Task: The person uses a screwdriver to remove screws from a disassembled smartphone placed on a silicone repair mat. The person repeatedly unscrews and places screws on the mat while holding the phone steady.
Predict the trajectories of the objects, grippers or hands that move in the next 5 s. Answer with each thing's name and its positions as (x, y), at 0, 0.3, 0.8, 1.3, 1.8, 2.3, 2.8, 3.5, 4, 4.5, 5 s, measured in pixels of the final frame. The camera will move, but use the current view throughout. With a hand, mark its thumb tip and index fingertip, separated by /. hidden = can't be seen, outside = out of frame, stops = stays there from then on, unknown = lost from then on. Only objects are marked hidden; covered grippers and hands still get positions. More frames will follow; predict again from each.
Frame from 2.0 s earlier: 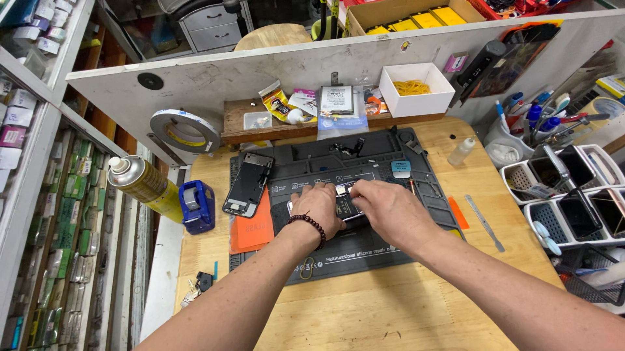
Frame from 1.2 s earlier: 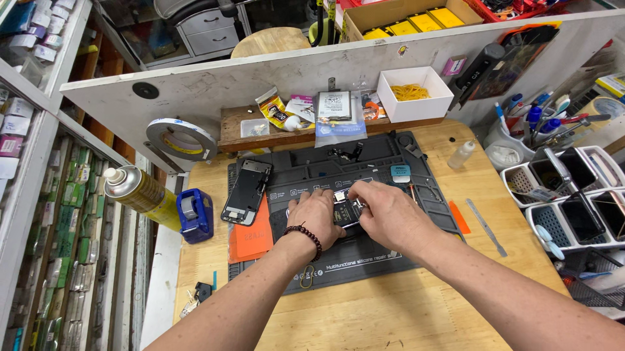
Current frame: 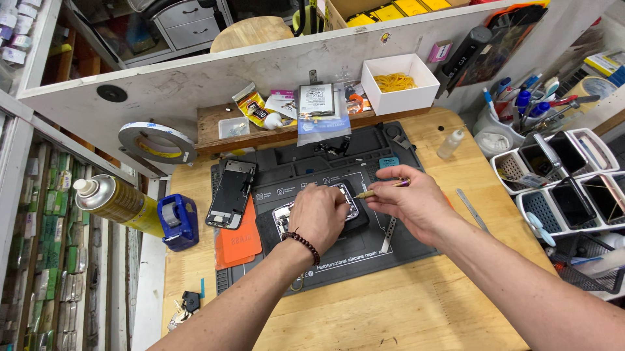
gold precision screwdriver: (383, 189) (390, 185) (382, 204) (380, 207) (377, 210) hidden hidden hidden hidden (404, 194) (374, 184)
left hand: (348, 207)/(341, 206) (341, 199)/(341, 201) (330, 194)/(328, 195) (329, 196)/(327, 198) (329, 193)/(326, 194) (352, 172)/(355, 168) (354, 172)/(356, 169) (369, 183)/(369, 173) (385, 213)/(387, 208) (350, 203)/(344, 194) (338, 229)/(317, 199)
right hand: (376, 187)/(379, 174) (387, 180)/(390, 170) (366, 177)/(358, 167) (365, 177)/(354, 167) (362, 181)/(351, 169) (383, 181)/(368, 166) (413, 188)/(399, 175) (396, 185)/(387, 170) (394, 175)/(376, 164) (398, 170)/(383, 145) (369, 180)/(371, 155)

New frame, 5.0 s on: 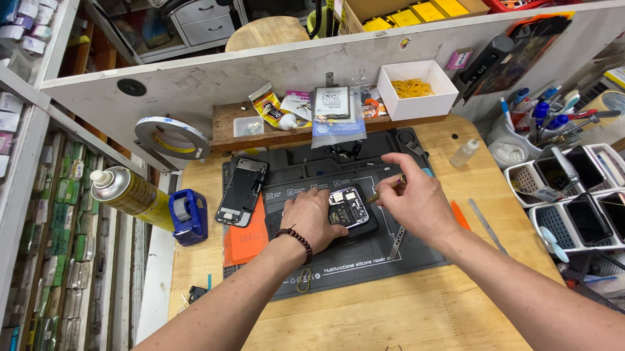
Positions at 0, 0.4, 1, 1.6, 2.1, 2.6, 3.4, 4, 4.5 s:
gold precision screwdriver: (386, 191) (385, 199) (386, 203) hidden hidden (356, 205) (392, 198) (404, 196) (428, 204)
left hand: (347, 234)/(327, 203) (347, 235)/(326, 203) (347, 235)/(327, 203) (347, 236)/(326, 203) (346, 235)/(326, 201) (346, 235)/(326, 201) (350, 236)/(331, 191) (359, 204)/(357, 207) (357, 179)/(361, 179)
right hand: (381, 187)/(384, 161) (383, 192)/(381, 174) (383, 198)/(379, 179) (360, 206)/(365, 197) (354, 202)/(350, 199) (359, 199)/(351, 192) (387, 196)/(385, 183) (404, 191)/(403, 183) (425, 200)/(425, 194)

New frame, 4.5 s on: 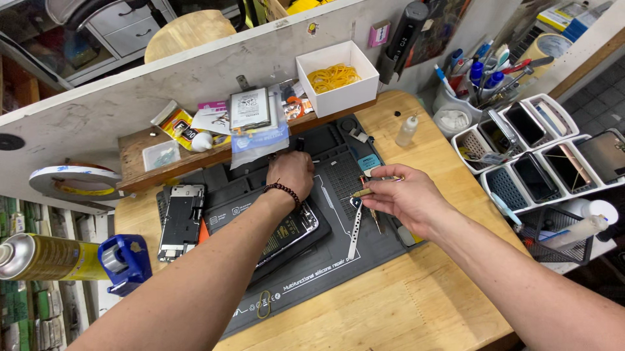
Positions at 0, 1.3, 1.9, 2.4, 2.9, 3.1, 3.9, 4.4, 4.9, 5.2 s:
gold precision screwdriver: (377, 185) hidden hidden hidden hidden hidden (342, 181) (344, 192) hidden hidden
small metal phone bracket: hidden hidden hidden hidden hidden (293, 205) (317, 191) (318, 200) (308, 205) (318, 187)
left hand: (306, 172)/(310, 171) (299, 240)/(275, 210) (298, 238)/(275, 207) (298, 237)/(276, 206) (298, 236)/(276, 204) (299, 237)/(276, 203) (297, 238)/(275, 206) (304, 213)/(287, 198) (303, 203)/(299, 198) (297, 203)/(292, 199)
right hand: (373, 183)/(374, 175) (309, 216)/(301, 201) (316, 214)/(308, 200) (315, 219)/(300, 197) (316, 211)/(293, 197) (315, 214)/(298, 204) (327, 194)/(329, 189) (328, 200)/(331, 191) (324, 202)/(321, 203) (332, 184)/(331, 186)

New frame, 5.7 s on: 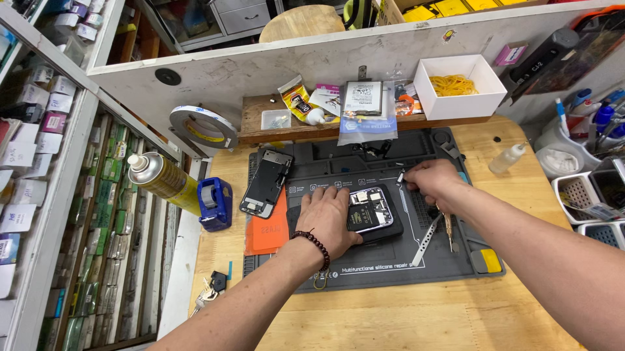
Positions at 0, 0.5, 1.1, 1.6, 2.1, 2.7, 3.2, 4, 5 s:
gold precision screwdriver: hidden (436, 198) (420, 203) (435, 208) (422, 208) hidden hidden hidden (433, 209)
left hand: (360, 243)/(346, 198) (369, 238)/(353, 201) (370, 238)/(353, 201) (371, 236)/(354, 199) (371, 238)/(354, 200) (370, 238)/(353, 202) (370, 238)/(353, 204) (369, 239)/(352, 203) (382, 213)/(381, 190)
right hand: (408, 176)/(407, 179) (445, 165)/(436, 183) (415, 198)/(420, 186) (430, 199)/(442, 176) (419, 202)/(425, 193) (387, 213)/(410, 215) (395, 215)/(403, 211) (392, 215)/(391, 207) (428, 208)/(428, 193)

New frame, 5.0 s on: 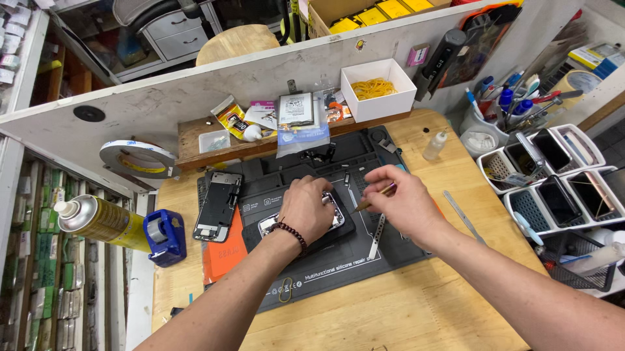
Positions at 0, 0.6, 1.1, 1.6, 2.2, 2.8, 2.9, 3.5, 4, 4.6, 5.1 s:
gold precision screwdriver: (375, 197) (365, 202) hidden hidden (360, 195) (367, 200) (367, 201) (368, 204) (366, 202) stops
left hand: (331, 209)/(328, 187) (335, 236)/(316, 194) (336, 235)/(316, 194) (336, 235)/(316, 194) (336, 235)/(317, 194) (334, 236)/(315, 191) (333, 237)/(316, 192) (335, 240)/(319, 199) (335, 236)/(316, 195) stops
right hand: (370, 196)/(369, 183) (356, 198)/(355, 187) (339, 215)/(340, 198) (345, 204)/(338, 195) (358, 200)/(349, 188) (362, 199)/(359, 187) (362, 200)/(358, 187) (364, 203)/(361, 190) (359, 199)/(360, 189) (357, 199)/(356, 187) (343, 205)/(337, 194)

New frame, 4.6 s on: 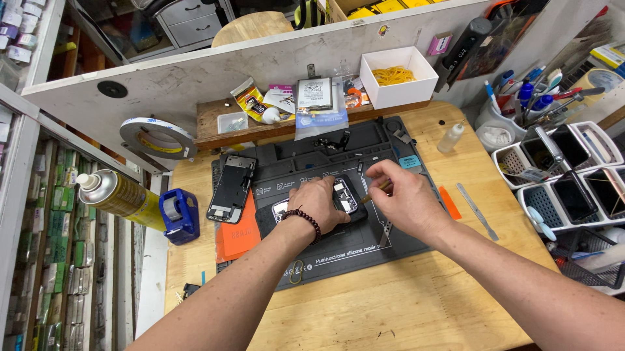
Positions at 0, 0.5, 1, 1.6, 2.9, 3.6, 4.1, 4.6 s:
gold precision screwdriver: (378, 190) (377, 188) (376, 187) (375, 187) (380, 187) (389, 188) (399, 188) (425, 190)
left hand: (348, 223)/(331, 185) (347, 221)/(332, 186) (349, 221)/(331, 180) (350, 222)/(331, 180) (349, 222)/(330, 179) (349, 223)/(330, 180) (362, 204)/(359, 197) (367, 180)/(366, 181)
right hand: (372, 188)/(370, 176) (358, 193)/(352, 182) (368, 186)/(368, 179) (367, 186)/(367, 179) (373, 187)/(371, 173) (385, 186)/(387, 173) (399, 184)/(402, 175) (419, 185)/(423, 176)

